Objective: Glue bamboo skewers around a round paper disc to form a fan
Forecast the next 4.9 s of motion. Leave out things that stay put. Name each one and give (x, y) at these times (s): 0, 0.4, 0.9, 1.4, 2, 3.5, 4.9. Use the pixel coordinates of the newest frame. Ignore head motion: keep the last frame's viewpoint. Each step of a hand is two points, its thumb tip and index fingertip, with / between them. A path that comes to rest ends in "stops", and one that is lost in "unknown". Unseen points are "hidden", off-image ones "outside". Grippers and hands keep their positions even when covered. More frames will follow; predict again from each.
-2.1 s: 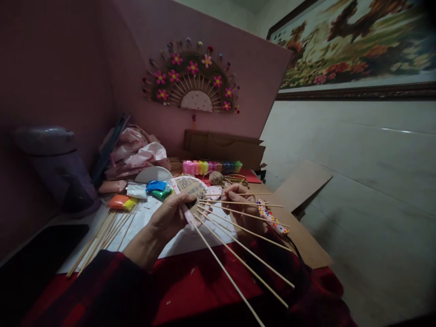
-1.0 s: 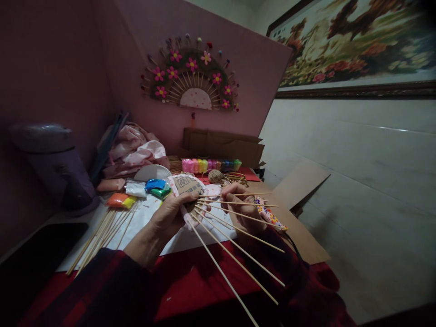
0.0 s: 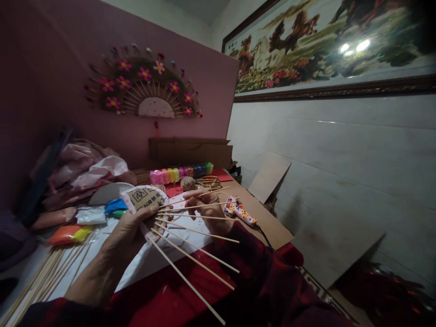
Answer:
right hand: (188, 200)/(185, 198) (190, 198)/(187, 199) (191, 197)/(190, 199) (190, 198)/(190, 199) (191, 198)/(185, 196) (183, 205)/(181, 202) (181, 206)/(180, 209)

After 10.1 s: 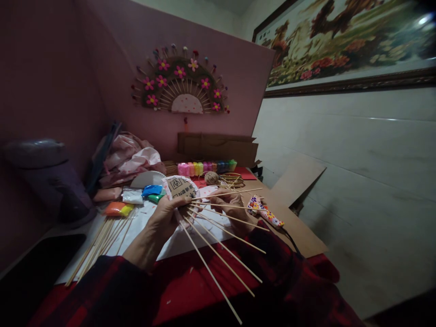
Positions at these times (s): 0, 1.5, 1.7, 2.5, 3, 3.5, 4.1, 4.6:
paper disc fan with bamboo skewers: (187, 200) (185, 199) (184, 199) (182, 196) (179, 194) (182, 197) (196, 210) (195, 211)
colorful patterned hot glue gun: (264, 211) (264, 211) (264, 211) (264, 211) (259, 204) (271, 197) (237, 203) (224, 210)
left hand: (193, 200)/(190, 189) (188, 199)/(188, 187) (188, 199)/(186, 187) (184, 197)/(184, 186) (182, 196)/(182, 185) (186, 198)/(187, 187) (200, 202)/(205, 207) (200, 205)/(205, 207)
right hand: (210, 196)/(207, 199) (208, 197)/(205, 199) (208, 198)/(206, 199) (213, 190)/(212, 197) (253, 209)/(260, 198) (265, 200)/(270, 206) (239, 218)/(242, 223) (223, 226)/(244, 232)

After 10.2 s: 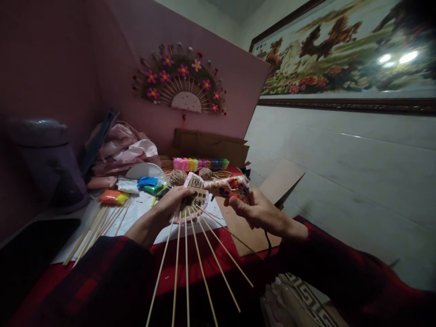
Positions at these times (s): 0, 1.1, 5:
paper disc fan with bamboo skewers: (193, 200) (185, 191) (184, 190)
colorful patterned hot glue gun: (234, 188) (245, 198) (252, 199)
left hand: (198, 193)/(201, 195) (186, 184)/(192, 184) (190, 188)/(187, 180)
right hand: (228, 198)/(227, 206) (246, 200)/(247, 195) unknown

